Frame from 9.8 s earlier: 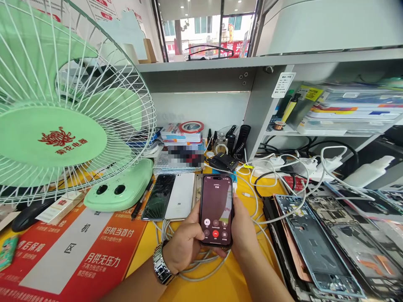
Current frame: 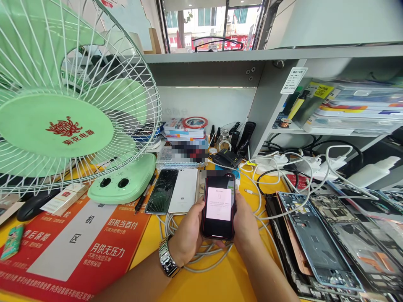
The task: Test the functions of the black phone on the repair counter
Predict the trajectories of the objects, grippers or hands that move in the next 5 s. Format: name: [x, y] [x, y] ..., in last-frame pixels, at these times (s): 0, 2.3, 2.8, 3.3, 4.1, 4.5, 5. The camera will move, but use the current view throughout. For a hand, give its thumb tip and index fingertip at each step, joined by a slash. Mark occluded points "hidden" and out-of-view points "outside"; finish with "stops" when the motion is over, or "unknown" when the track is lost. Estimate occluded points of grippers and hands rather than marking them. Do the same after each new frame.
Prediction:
left hand: [208, 200]/[223, 200] [208, 200]/[219, 193] [208, 200]/[219, 192] [208, 201]/[220, 194] [208, 201]/[219, 193] [208, 200]/[220, 195] [207, 200]/[221, 196]

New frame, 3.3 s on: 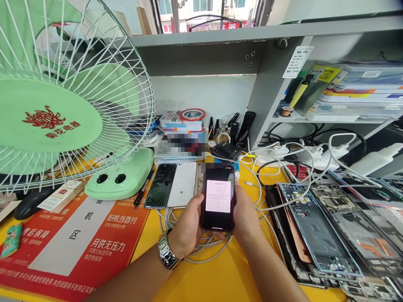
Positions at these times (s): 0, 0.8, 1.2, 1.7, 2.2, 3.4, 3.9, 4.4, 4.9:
left hand: [207, 194]/[220, 187] [207, 193]/[218, 185] [207, 193]/[220, 188] [206, 193]/[220, 189] [207, 193]/[220, 188] [207, 192]/[220, 190] [208, 192]/[221, 191] [209, 193]/[216, 183] [216, 201]/[211, 181]

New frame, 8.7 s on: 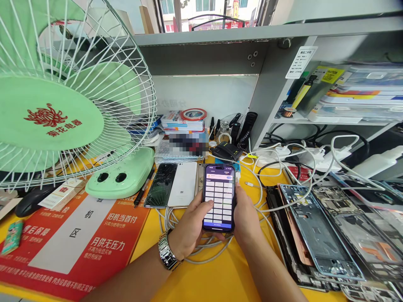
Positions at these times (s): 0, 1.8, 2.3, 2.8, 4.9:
black smartphone: [219, 198] [220, 199] [220, 199] [219, 199] [64, 266]
left hand: [216, 200]/[211, 182] [213, 225]/[218, 187] [213, 223]/[218, 188] [212, 204]/[215, 185] [26, 261]/[59, 242]

